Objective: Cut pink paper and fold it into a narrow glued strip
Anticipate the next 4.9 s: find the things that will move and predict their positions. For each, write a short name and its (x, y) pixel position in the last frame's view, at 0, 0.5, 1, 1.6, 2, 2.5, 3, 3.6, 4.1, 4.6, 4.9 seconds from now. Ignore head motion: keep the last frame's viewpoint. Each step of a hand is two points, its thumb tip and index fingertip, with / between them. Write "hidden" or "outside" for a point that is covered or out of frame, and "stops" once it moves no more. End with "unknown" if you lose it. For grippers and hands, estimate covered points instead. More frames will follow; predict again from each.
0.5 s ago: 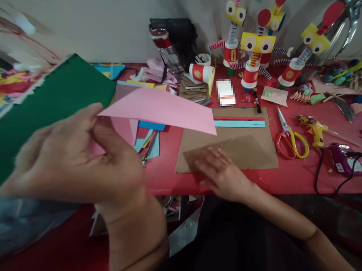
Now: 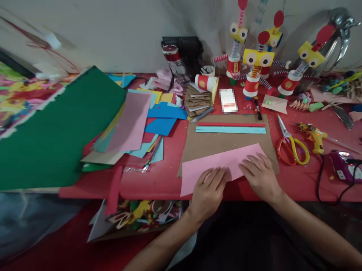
pink paper strip: (224, 166) (223, 160) (221, 158) (222, 158) (225, 157) (224, 157) (222, 158) (220, 158) (221, 156) (225, 157) (225, 156)
left hand: (222, 180)/(231, 173) (196, 169)/(198, 172) (191, 161)/(188, 166) (191, 163)/(186, 165) (187, 165)/(184, 168) (184, 166)/(182, 167) (185, 165)/(186, 163) (186, 167)/(190, 159) (227, 177)/(228, 158) (220, 159)/(222, 152) (222, 159)/(226, 151)
right hand: (245, 170)/(235, 166) (254, 161)/(251, 165) (250, 152)/(250, 150) (248, 150)/(251, 145) (248, 147)/(252, 144) (248, 147)/(251, 144) (248, 150)/(249, 149) (251, 159)/(245, 150) (244, 168)/(240, 152) (246, 161)/(241, 150) (249, 151)/(250, 149)

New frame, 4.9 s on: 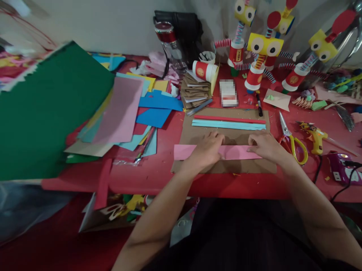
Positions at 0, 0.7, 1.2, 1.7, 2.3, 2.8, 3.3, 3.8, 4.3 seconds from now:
pink paper strip: (223, 152) (239, 137) (257, 126) (210, 122) (204, 108) (204, 106) (208, 109) (215, 124) (223, 128)
left hand: (219, 155)/(223, 147) (242, 142)/(229, 142) (246, 147)/(244, 143) (197, 102)/(198, 103) (228, 119)/(225, 114) (232, 123)/(231, 118) (241, 125)/(236, 125) (200, 102)/(196, 101) (180, 95)/(178, 94)
right hand: (247, 148)/(249, 146) (267, 116)/(268, 119) (260, 118)/(255, 123) (232, 147)/(234, 146) (238, 135)/(240, 137) (238, 135)/(241, 134) (240, 131)/(243, 143) (241, 136)/(242, 144) (248, 136)/(250, 143)

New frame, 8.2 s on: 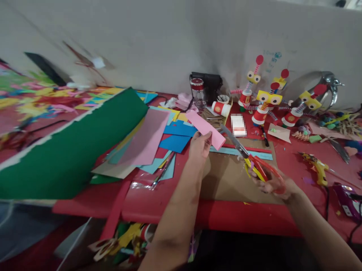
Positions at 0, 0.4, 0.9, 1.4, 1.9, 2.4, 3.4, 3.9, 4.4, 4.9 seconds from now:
pink paper strip: (206, 129) (195, 127) (214, 130) (232, 144) (216, 153) (227, 142) (199, 131) (203, 131) (209, 131) (216, 133)
red and yellow handled scissors: (251, 160) (255, 157) (260, 153) (257, 150) (251, 156) (260, 152) (243, 173) (245, 170) (247, 169) (249, 162)
left hand: (212, 131)/(204, 130) (202, 129)/(191, 129) (223, 136)/(213, 135) (244, 149)/(234, 146) (196, 127)/(191, 128) (236, 145)/(232, 142) (207, 128)/(201, 129) (213, 129)/(206, 130) (218, 131)/(210, 130) (225, 140)/(216, 126)

